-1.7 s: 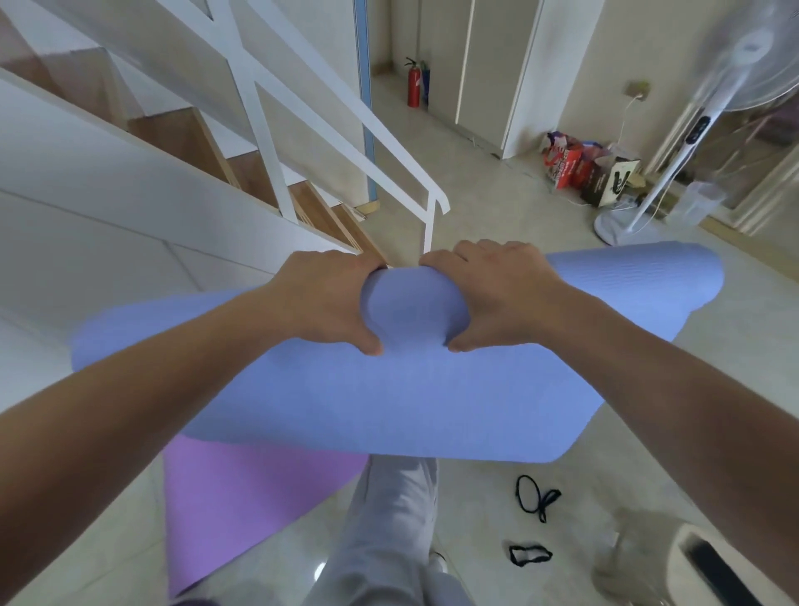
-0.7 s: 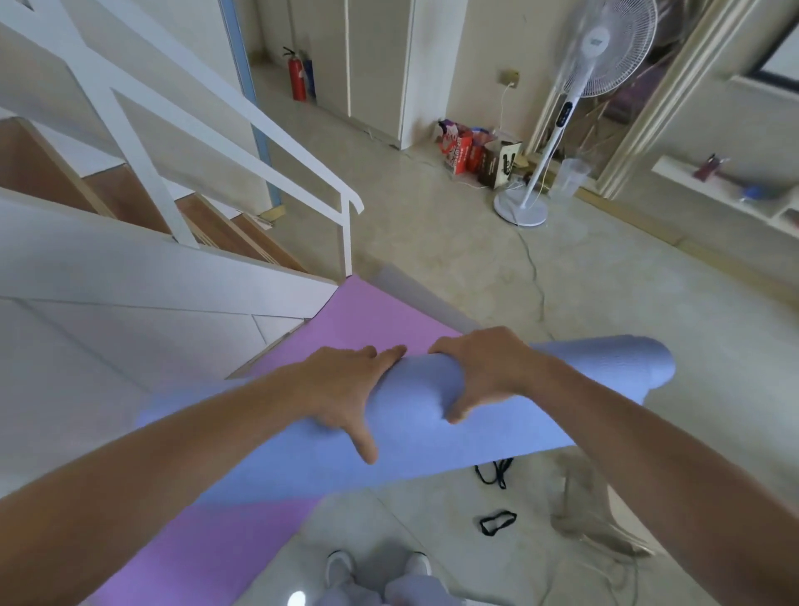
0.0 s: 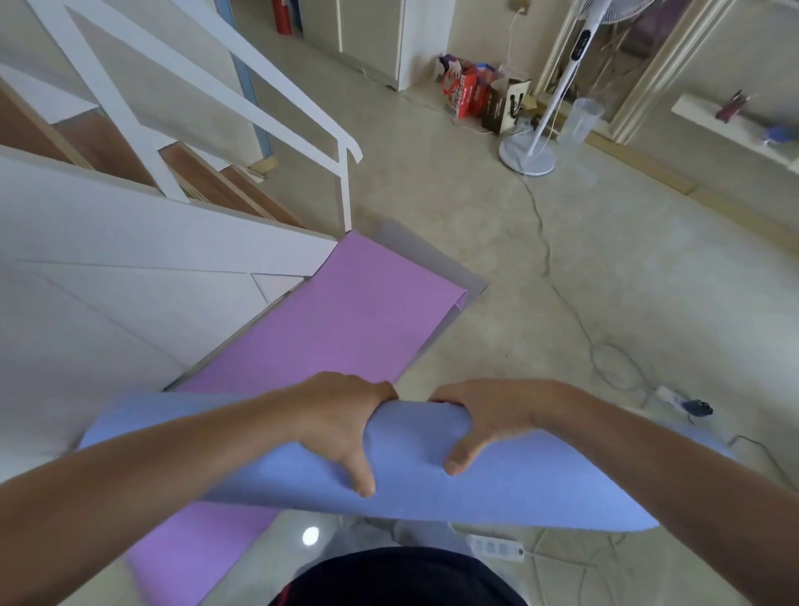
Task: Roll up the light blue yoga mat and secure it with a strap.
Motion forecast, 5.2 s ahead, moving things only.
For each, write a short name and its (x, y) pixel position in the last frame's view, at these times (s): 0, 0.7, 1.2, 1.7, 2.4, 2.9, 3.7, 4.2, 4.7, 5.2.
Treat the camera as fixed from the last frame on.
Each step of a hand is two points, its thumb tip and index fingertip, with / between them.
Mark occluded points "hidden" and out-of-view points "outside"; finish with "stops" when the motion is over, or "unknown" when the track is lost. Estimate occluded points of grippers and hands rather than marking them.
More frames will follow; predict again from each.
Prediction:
light blue yoga mat: (406, 460) (409, 543) (395, 534) (376, 524) (376, 494) (384, 401) (397, 301) (364, 272) (316, 242) (293, 260)
left hand: (371, 495)/(395, 416) (409, 533)/(380, 541) (399, 521)/(386, 511) (366, 475)/(360, 482) (386, 475)/(372, 478) (351, 429)/(354, 335) (373, 314)/(367, 232) (330, 264)/(360, 151) (284, 264)/(279, 190) (257, 269)/(265, 163)
right hand: (446, 476)/(426, 421) (423, 508)/(442, 514) (407, 498)/(429, 514) (389, 518)/(402, 502) (421, 519)/(394, 472) (424, 386)/(389, 341) (438, 304)/(384, 214) (408, 252)/(394, 185) (354, 287)/(304, 170) (329, 249)/(278, 166)

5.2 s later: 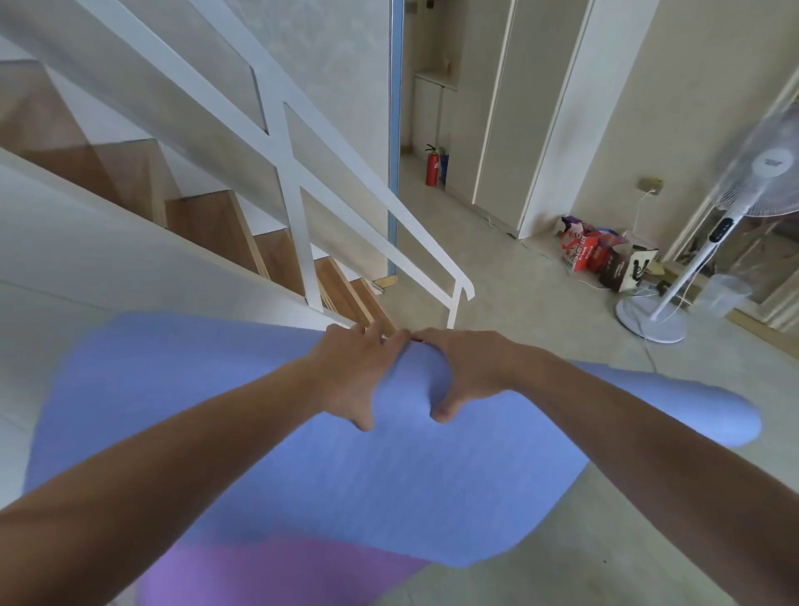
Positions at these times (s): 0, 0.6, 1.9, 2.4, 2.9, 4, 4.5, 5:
light blue yoga mat: (399, 419) (399, 335) (389, 332) (369, 373) (354, 402) (352, 430) (351, 440) (345, 445)
left hand: (366, 417)/(400, 327) (368, 345)/(393, 257) (361, 359)/(368, 336) unknown
right hand: (436, 422)/(410, 332) (441, 340)/(437, 288) (428, 277)/(397, 298) unknown

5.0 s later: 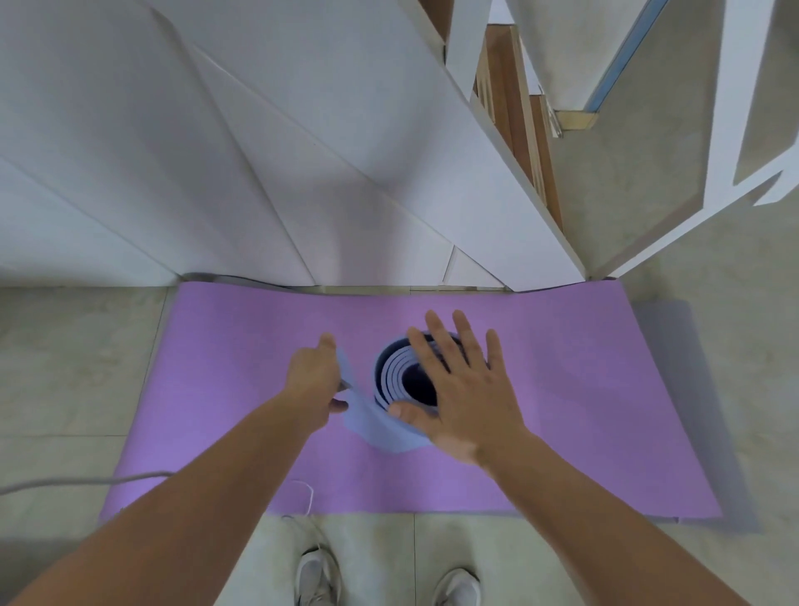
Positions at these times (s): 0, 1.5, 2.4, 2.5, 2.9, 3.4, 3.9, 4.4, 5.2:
light blue yoga mat: (399, 394) (447, 427) (460, 439) (464, 433) (504, 447) (620, 562) (612, 605) (615, 590) outside
left hand: (326, 334)/(336, 359) (455, 403)/(457, 382) (460, 401)/(455, 377) (467, 400)/(460, 374) (515, 429)/(523, 392) outside/(703, 583) outside outside outside
right hand: (394, 397)/(413, 331) (455, 376)/(438, 365) (467, 401)/(462, 348) (465, 401)/(471, 336) (511, 420)/(531, 354) outside outside outside outside

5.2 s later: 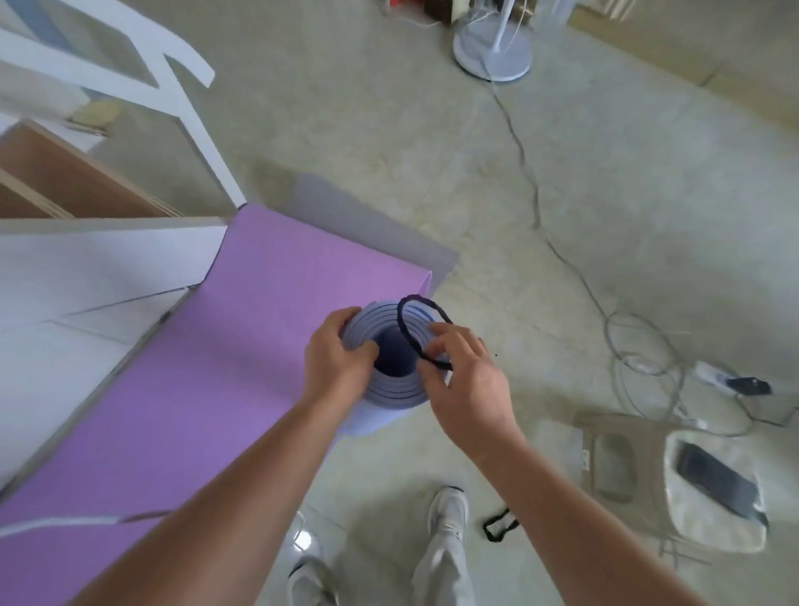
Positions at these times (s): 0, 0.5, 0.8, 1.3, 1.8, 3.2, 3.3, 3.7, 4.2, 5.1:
light blue yoga mat: (387, 369) (453, 454) (523, 442) (582, 453) (571, 502) (472, 449) (463, 449) (497, 445) (525, 409) (519, 393)
black elastic loop strap: (426, 331) (475, 424) (558, 419) (590, 484) (562, 470) (483, 505) (476, 507) (489, 490) (523, 420) (508, 408)
left hand: (372, 349)/(364, 315) (440, 442)/(442, 402) (522, 416)/(509, 389) (571, 411)/(560, 398) (557, 471)/(554, 458) (437, 484)/(436, 471) (425, 478)/(430, 465) (458, 437)/(459, 443) (489, 377)/(500, 385) (487, 374)/(499, 380)
right hand: (424, 363)/(428, 354) (478, 469)/(476, 473) (556, 473)/(545, 463) (602, 549)/(595, 574) (563, 399)/(602, 451) (521, 422)/(516, 434) (517, 438)/(509, 438) (555, 462)/(541, 472) (569, 414)/(570, 420) (536, 428)/(541, 387)

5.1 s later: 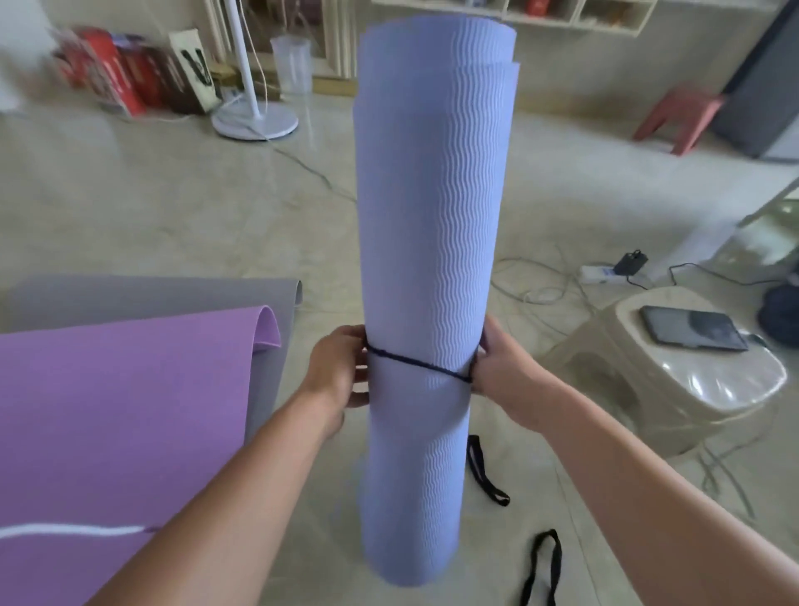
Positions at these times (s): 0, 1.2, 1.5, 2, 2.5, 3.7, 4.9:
light blue yoga mat: (424, 337) (350, 419) (370, 403) (270, 389) (319, 328) (355, 308) (305, 309)
black elastic loop strap: (419, 364) (304, 529) (304, 529) (304, 529) (304, 529) (304, 529) (328, 395)
left hand: (362, 335)/(385, 335) (306, 202)/(303, 233) (323, 145)/(307, 182) (317, 73)/(312, 148) (276, 164)/(274, 127) (417, 129)/(438, 56) (318, 121)/(305, 73)
right hand: (476, 372)/(448, 317) (283, 210)/(292, 68) (303, 165)/(316, 81) outside/(243, 8) (344, 136)/(330, 123) (453, 277)/(415, 230) (380, 367)/(380, 387)

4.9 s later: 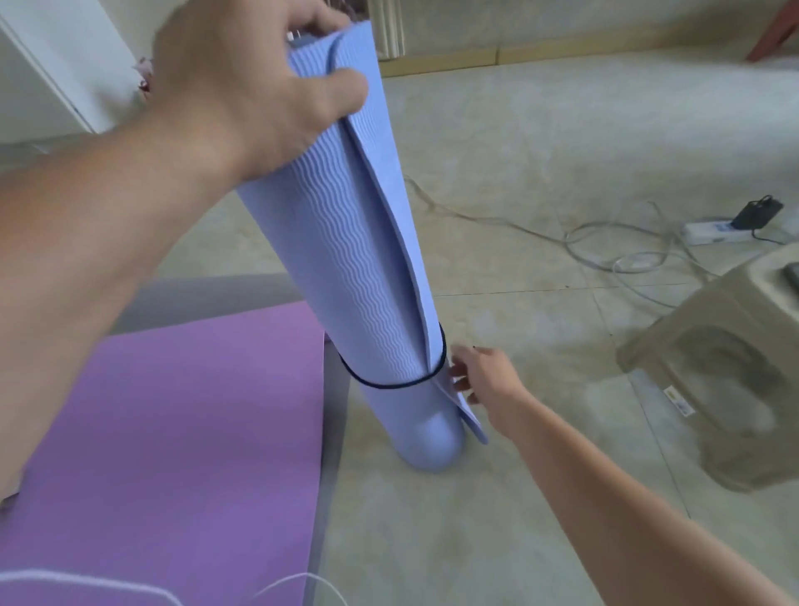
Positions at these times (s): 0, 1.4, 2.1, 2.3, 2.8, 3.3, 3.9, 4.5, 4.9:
light blue yoga mat: (368, 294) (414, 319) (412, 312) (411, 311) (422, 251) hidden hidden hidden hidden
black elastic loop strap: (399, 384) (419, 392) (418, 391) (418, 390) (401, 341) hidden hidden hidden hidden
left hand: (365, 72)/(347, 21) (494, 81)/(481, 20) (487, 85)/(474, 12) (487, 81)/(475, 9) (473, 147)/outside unknown
right hand: (452, 352)/(453, 373) (475, 345)/(479, 342) (472, 352)/(465, 348) (474, 355)/(473, 350) (513, 145)/(495, 168) unknown

